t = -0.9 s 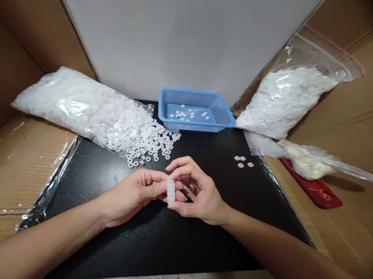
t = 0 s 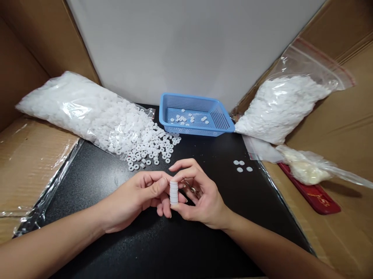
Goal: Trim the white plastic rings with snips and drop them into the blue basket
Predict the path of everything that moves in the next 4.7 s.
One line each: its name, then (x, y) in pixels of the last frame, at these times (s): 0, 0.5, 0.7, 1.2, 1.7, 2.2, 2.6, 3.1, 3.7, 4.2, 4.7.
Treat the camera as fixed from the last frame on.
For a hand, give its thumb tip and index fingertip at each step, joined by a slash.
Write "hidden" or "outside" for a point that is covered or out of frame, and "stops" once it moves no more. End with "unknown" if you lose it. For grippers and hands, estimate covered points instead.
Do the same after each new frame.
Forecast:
small metal snips: (191, 188) (189, 189) (196, 183) (178, 187) hidden hidden hidden (206, 184) (177, 191) (175, 191) (173, 193)
stack of white plastic rings: (174, 193) (172, 190) (172, 186) (169, 177) (168, 178) (168, 179) (170, 178) (170, 179) (169, 178) (169, 179) (169, 181)
left hand: (175, 178)/(180, 198) (171, 184)/(176, 188) (172, 186)/(174, 183) (171, 183)/(162, 179) (171, 182)/(163, 180) (171, 184)/(163, 181) (173, 188)/(169, 170) (169, 192)/(170, 160) (171, 193)/(165, 160) (172, 194)/(166, 163) (173, 195)/(166, 164)
right hand: (170, 207)/(173, 186) (175, 200)/(167, 176) (185, 188)/(175, 161) (185, 190)/(173, 174) (181, 188)/(169, 174) (181, 187)/(169, 175) (189, 174)/(177, 156) (197, 185)/(194, 164) (183, 192)/(176, 181) (183, 190)/(175, 184) (182, 191)/(170, 186)

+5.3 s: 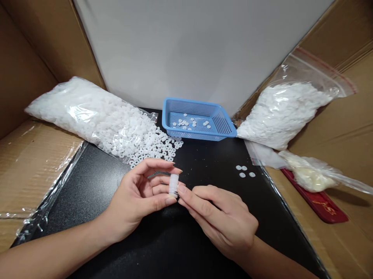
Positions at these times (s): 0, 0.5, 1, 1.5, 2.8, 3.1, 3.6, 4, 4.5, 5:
small metal snips: (178, 198) (211, 186) (205, 194) (201, 198) (180, 178) (186, 173) (189, 182) (191, 185) (188, 188) (192, 195)
short stack of white plastic rings: hidden hidden hidden hidden hidden (172, 173) (168, 178) (168, 180) (172, 184) (172, 192)
left hand: (177, 199)/(171, 167) (177, 199)/(177, 170) (178, 201)/(177, 165) (179, 196)/(177, 163) (146, 162)/(150, 166) (152, 169)/(154, 171) (172, 182)/(168, 178) (172, 182)/(172, 179) (174, 187)/(173, 182) (178, 188)/(177, 173)
right hand: (186, 194)/(177, 189) (194, 185)/(194, 167) (175, 206)/(186, 178) (178, 197)/(185, 179) (168, 180)/(167, 181) (165, 177)/(171, 174) (170, 181)/(171, 177) (174, 183)/(175, 186) (168, 188)/(175, 185) (167, 198)/(172, 187)

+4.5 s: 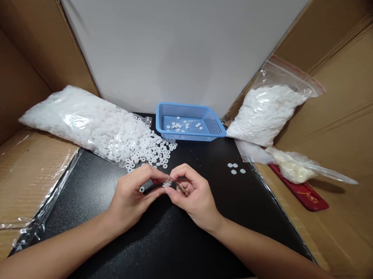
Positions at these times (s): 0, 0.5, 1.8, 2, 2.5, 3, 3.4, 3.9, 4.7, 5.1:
small metal snips: (182, 188) (186, 194) (184, 194) (187, 194) (189, 192) (188, 196) (189, 192) (187, 192) (184, 191) (184, 187)
short stack of white plastic rings: (167, 184) (167, 192) (167, 192) (169, 193) (170, 192) (168, 193) (170, 195) (172, 195) (168, 193) (168, 188)
left hand: (169, 187)/(167, 182) (172, 187)/(171, 174) (172, 190)/(175, 179) (169, 193)/(176, 179) (172, 191)/(177, 179) (173, 198)/(177, 178) (167, 199)/(180, 181) (176, 194)/(176, 181) (173, 187)/(171, 180) (173, 189)/(172, 178)
right hand: (164, 189)/(170, 185) (163, 198)/(167, 187) (168, 193)/(167, 192) (166, 194)/(170, 193) (167, 195)/(169, 191) (170, 193)/(170, 193) (166, 197)/(171, 195) (168, 198)/(171, 194) (165, 196)/(168, 191) (165, 194)/(170, 189)

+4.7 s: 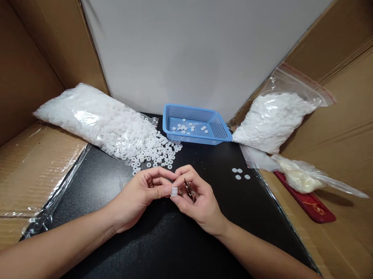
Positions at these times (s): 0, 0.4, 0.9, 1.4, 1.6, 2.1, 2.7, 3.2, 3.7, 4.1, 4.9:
small metal snips: (190, 191) (190, 187) (192, 185) (179, 180) (179, 181) (178, 183) (177, 184) (195, 185) (206, 133) (186, 149) (157, 188)
short stack of white plastic rings: (174, 191) (175, 187) (174, 181) (170, 178) (171, 179) (171, 181) (172, 184) (175, 185) (196, 130) hidden hidden
left hand: (181, 186)/(178, 179) (180, 188)/(179, 177) (181, 184)/(179, 179) (177, 179)/(174, 178) (177, 182)/(173, 179) (179, 185)/(175, 181) (180, 188)/(175, 185) (177, 189)/(179, 186) (148, 152)/(153, 151) (132, 170)/(131, 172) (115, 202)/(111, 207)
right hand: (171, 195)/(174, 190) (172, 193)/(176, 188) (178, 187)/(181, 172) (185, 185)/(176, 175) (185, 186)/(178, 176) (183, 188)/(177, 179) (184, 189)/(176, 180) (172, 193)/(176, 181) (192, 134)/(195, 137) (179, 148)/(177, 152) (148, 189)/(146, 189)

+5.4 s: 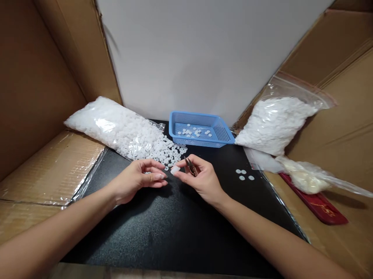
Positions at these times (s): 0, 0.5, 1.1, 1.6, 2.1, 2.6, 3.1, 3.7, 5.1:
small metal snips: (191, 167) (208, 169) (204, 177) (206, 179) (209, 178) (207, 180) (208, 181) (209, 178) (196, 169)
stack of white plastic rings: (175, 170) (193, 167) (190, 176) (191, 178) (193, 177) (193, 179) (194, 181) (195, 179) (189, 166)
left hand: (169, 176)/(164, 170) (199, 166)/(191, 162) (194, 169)/(192, 163) (196, 170)/(193, 164) (195, 168)/(195, 162) (198, 174)/(192, 166) (198, 173)/(195, 169) (196, 172)/(200, 176) (191, 169)/(188, 162)
right hand: (171, 174)/(175, 171) (188, 176)/(191, 164) (185, 183)/(189, 169) (186, 187)/(189, 172) (188, 186)/(191, 172) (189, 187)/(193, 174) (190, 189)/(192, 175) (194, 188)/(189, 170) (202, 175)/(194, 158)

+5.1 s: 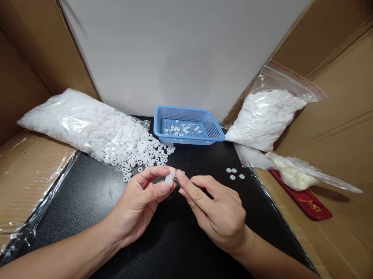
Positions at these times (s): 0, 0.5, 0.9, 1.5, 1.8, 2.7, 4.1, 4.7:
small metal snips: (178, 181) (176, 182) (176, 184) (181, 179) (183, 176) (214, 174) (178, 188) (178, 192)
stack of white plastic rings: (170, 177) (170, 181) (170, 182) (171, 183) (174, 184) (176, 187) (173, 189) (173, 190)
left hand: (173, 181)/(170, 172) (175, 184)/(170, 174) (175, 187)/(170, 177) (176, 186)/(171, 179) (178, 194)/(169, 158) (177, 198)/(171, 152) (176, 192)/(181, 186) (176, 193)/(181, 188)
right hand: (186, 186)/(175, 169) (186, 187)/(174, 168) (185, 186)/(173, 168) (186, 186)/(173, 172) (193, 178)/(179, 165) (201, 171)/(193, 160) (186, 190)/(177, 180) (191, 191)/(176, 182)

